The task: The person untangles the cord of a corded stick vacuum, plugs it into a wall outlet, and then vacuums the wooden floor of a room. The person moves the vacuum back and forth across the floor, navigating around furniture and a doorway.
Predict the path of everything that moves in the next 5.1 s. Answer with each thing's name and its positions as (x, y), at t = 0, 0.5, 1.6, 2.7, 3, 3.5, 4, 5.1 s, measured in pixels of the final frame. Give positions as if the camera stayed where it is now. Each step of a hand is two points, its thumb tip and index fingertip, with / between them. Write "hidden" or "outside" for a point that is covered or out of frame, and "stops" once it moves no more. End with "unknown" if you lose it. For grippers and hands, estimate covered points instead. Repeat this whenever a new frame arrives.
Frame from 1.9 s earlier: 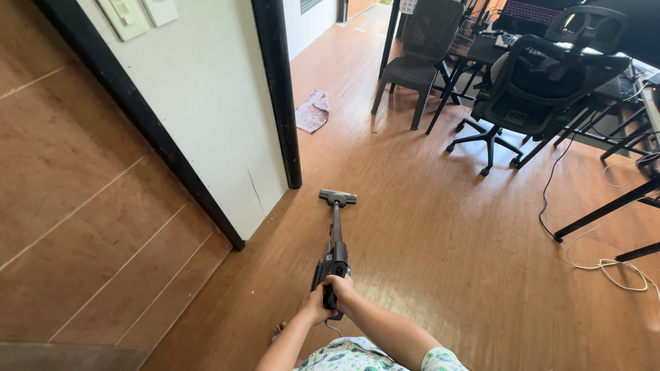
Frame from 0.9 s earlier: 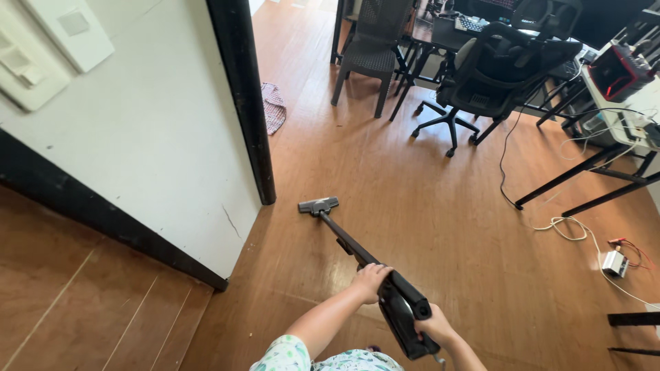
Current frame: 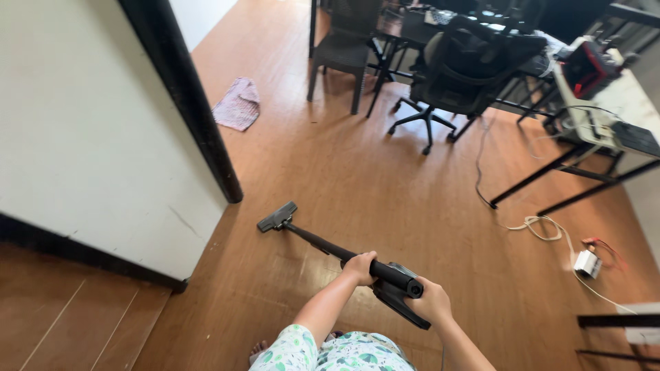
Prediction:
black stick vacuum cleaner: (369, 268) (350, 245) (326, 235) (322, 194) (323, 184) (339, 201) (372, 230) (417, 297)
left hand: (377, 276)/(375, 261) (358, 252)/(355, 238) (345, 245)/(340, 230) (329, 199)/(320, 189) (330, 188)/(322, 180) (349, 206)/(340, 195) (381, 241)/(379, 224) (415, 312)/(427, 300)
right hand: (406, 297)/(410, 282) (387, 267)/(388, 253) (374, 256)/(374, 245) (356, 198)/(354, 187) (357, 186)/(355, 175) (373, 208)/(375, 197) (406, 254)/(412, 244) (425, 341)/(435, 341)

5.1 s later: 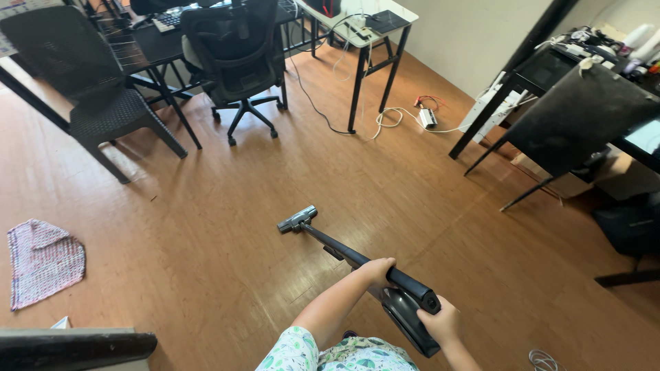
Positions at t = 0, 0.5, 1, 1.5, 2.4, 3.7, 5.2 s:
black stick vacuum cleaner: (386, 278) (366, 280) (316, 263) (286, 250) (290, 181) (330, 183) (314, 183)
left hand: (395, 290)/(393, 270) (375, 291)/(375, 272) (317, 288)/(315, 271) (304, 292)/(299, 281) (305, 209)/(303, 206) (342, 197)/(348, 187) (327, 190)/(333, 179)
right hand: (421, 309)/(426, 299) (394, 313)/(398, 303) (325, 292)/(327, 288) (286, 268)/(289, 264) (291, 199)/(294, 196) (350, 212)/(350, 206) (352, 198)/(351, 193)

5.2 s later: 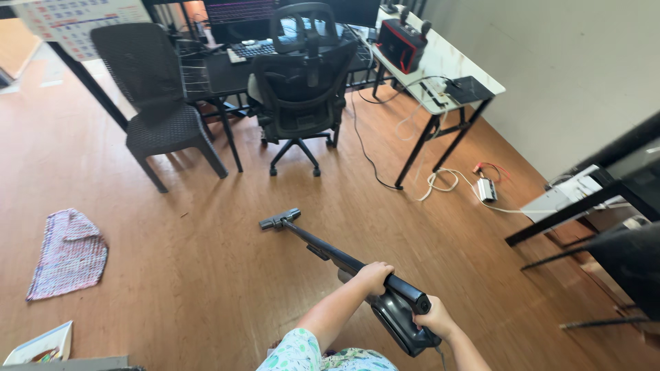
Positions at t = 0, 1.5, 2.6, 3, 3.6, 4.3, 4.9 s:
black stick vacuum cleaner: (369, 278) (281, 264) (239, 231) (245, 233) (222, 213) (228, 222) (241, 234)
left hand: (382, 289)/(391, 277) (298, 272)/(302, 256) (256, 241)/(261, 230) (268, 240)/(272, 228) (245, 220)/(249, 208) (247, 230)/(251, 217) (263, 242)/(267, 229)
right hand: (414, 318)/(413, 311) (324, 288)/(322, 280) (274, 256)/(274, 249) (286, 250)/(285, 245) (263, 232)/(263, 228) (265, 241)/(263, 236) (283, 254)/(282, 248)

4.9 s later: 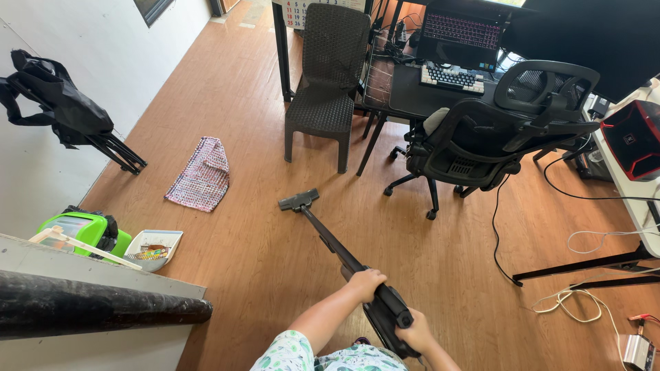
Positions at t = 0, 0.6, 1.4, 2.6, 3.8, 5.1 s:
black stick vacuum cleaner: (358, 274) (365, 278) (396, 294) (375, 276) (450, 360) (446, 320)
left hand: (373, 293)/(384, 282) (385, 299)/(395, 286) (417, 312)/(423, 304) (388, 292)/(402, 283) outside (437, 336)/(455, 332)
right hand: (394, 328)/(396, 321) (408, 334)/(408, 322) (451, 348)/(450, 336) (420, 323)/(416, 305) outside outside/(469, 368)

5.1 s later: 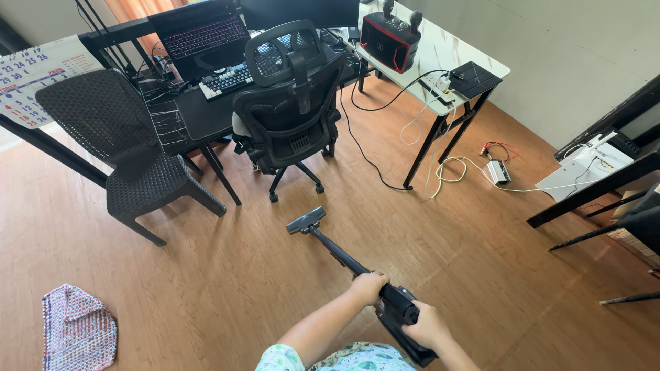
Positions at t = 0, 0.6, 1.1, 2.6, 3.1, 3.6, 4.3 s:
black stick vacuum cleaner: (371, 284) (362, 269) (386, 274) (424, 246) (419, 225) (392, 190) (404, 186)
black mesh office chair: (289, 118) (289, 118) (289, 118) (289, 118) (289, 118) (289, 118) (304, 104)
left hand: (376, 301)/(385, 286) (357, 282)/(368, 265) (390, 283)/(403, 268) (428, 254)/(443, 249) (428, 233)/(442, 229) (360, 146)/(364, 137) (290, 94)/(273, 94)
right hand: (404, 328)/(406, 308) (378, 299)/(382, 284) (419, 301)/(420, 288) (451, 276)/(458, 267) (445, 256)/(455, 249) (406, 216)/(414, 214) (428, 209)/(435, 209)

